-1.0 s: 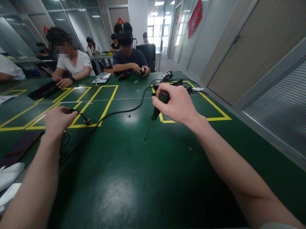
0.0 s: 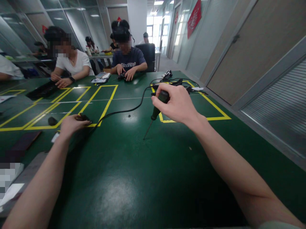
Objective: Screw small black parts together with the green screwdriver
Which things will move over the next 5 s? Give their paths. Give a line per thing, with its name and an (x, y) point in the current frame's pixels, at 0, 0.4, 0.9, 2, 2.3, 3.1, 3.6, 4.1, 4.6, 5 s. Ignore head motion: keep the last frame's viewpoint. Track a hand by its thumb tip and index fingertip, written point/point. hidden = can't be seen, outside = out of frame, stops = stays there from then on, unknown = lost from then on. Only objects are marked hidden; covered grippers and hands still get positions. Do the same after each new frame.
green-handled screwdriver: (156, 113) (156, 113) (156, 112) (165, 108) (165, 109) (166, 109) (163, 111) stops
small black clamp piece: (82, 117) (85, 117) (110, 120) (137, 138) stops
small black post with round metal base: (89, 120) (90, 120) (116, 125) (142, 140) stops
right hand: (152, 99)/(155, 101) (152, 98)/(156, 101) (153, 98)/(156, 101) (162, 89)/(167, 92) (162, 89)/(168, 92) (160, 86)/(171, 91) (160, 94)/(166, 95) (161, 95)/(166, 94) (161, 95)/(167, 96) (153, 97)/(166, 95)

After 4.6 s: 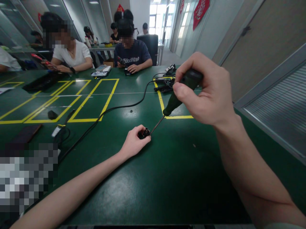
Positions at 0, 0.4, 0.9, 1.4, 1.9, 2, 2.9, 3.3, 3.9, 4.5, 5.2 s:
right hand: (172, 87)/(178, 88) (162, 89)/(176, 87) (163, 93)/(172, 91) (166, 82)/(174, 87) (171, 83)/(180, 91) (169, 78)/(182, 89) (167, 82)/(175, 87) (173, 83)/(178, 83) (174, 86)/(180, 80) (180, 92)/(182, 92) (176, 82)/(184, 82)

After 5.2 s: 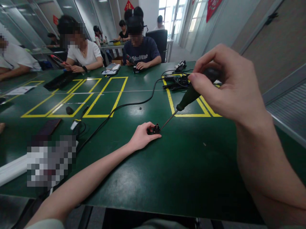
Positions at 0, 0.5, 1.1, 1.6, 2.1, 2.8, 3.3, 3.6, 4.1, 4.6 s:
green-handled screwdriver: (185, 102) (191, 100) (180, 99) (205, 90) (194, 94) (181, 97) (180, 98) (182, 97) stops
right hand: (190, 79)/(198, 79) (199, 64)/(202, 72) (176, 83)/(190, 78) (227, 53)/(214, 71) (210, 62)/(202, 72) (187, 74)/(182, 83) (181, 78)/(181, 78) (181, 75)/(182, 78) (183, 74)/(178, 72) (188, 75)/(178, 76)

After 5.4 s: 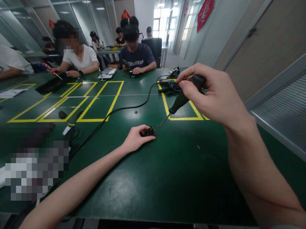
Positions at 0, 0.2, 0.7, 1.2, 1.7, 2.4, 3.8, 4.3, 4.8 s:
green-handled screwdriver: (177, 105) (178, 108) (178, 106) (177, 106) (176, 106) (176, 106) (191, 105) (185, 106) (183, 107)
right hand: (179, 85)/(180, 89) (183, 83)/(183, 97) (178, 80)/(186, 91) (174, 89)/(178, 91) (176, 89)/(174, 89) (175, 90)/(174, 89) (203, 87)/(208, 86) (189, 92)/(194, 90) (183, 88)/(187, 94)

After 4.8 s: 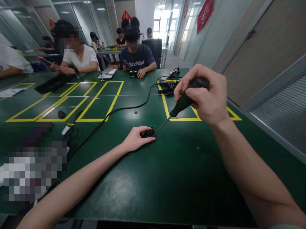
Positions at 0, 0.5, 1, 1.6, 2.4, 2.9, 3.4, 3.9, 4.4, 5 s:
green-handled screwdriver: (179, 107) (178, 108) (174, 109) (175, 107) (174, 108) (174, 107) (173, 106) (173, 108) stops
right hand: (179, 89)/(184, 95) (178, 88)/(186, 91) (174, 98)/(179, 93) (175, 89)/(181, 96) (172, 90)/(178, 93) (171, 92)/(174, 93) (171, 90)/(170, 91) (176, 93)/(170, 91) (171, 95)/(171, 93) (167, 95)/(173, 95)

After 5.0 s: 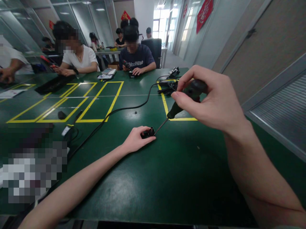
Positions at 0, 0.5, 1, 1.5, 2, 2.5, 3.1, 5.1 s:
green-handled screwdriver: (175, 109) (193, 102) (195, 103) (196, 103) (198, 102) (198, 102) (201, 103) (201, 106)
small black clamp piece: (147, 134) (147, 133) (146, 133) (146, 131) (142, 122) (141, 134) (141, 134) (89, 116)
small black post with round metal base: (153, 133) (152, 133) (152, 133) (152, 133) (151, 134) (151, 134) (151, 134) (94, 114)
left hand: (155, 138)/(154, 134) (156, 136)/(154, 134) (154, 138)/(154, 132) (154, 136)/(153, 130) (146, 129)/(147, 122) (138, 140)/(143, 122) (137, 120)/(149, 118) (100, 121)/(92, 120)
right hand: (169, 95)/(175, 95) (202, 78)/(204, 87) (205, 77)/(204, 86) (209, 77)/(204, 86) (209, 73)/(207, 86) (206, 68)/(205, 85) (208, 74)/(209, 86) (206, 79)/(208, 90)

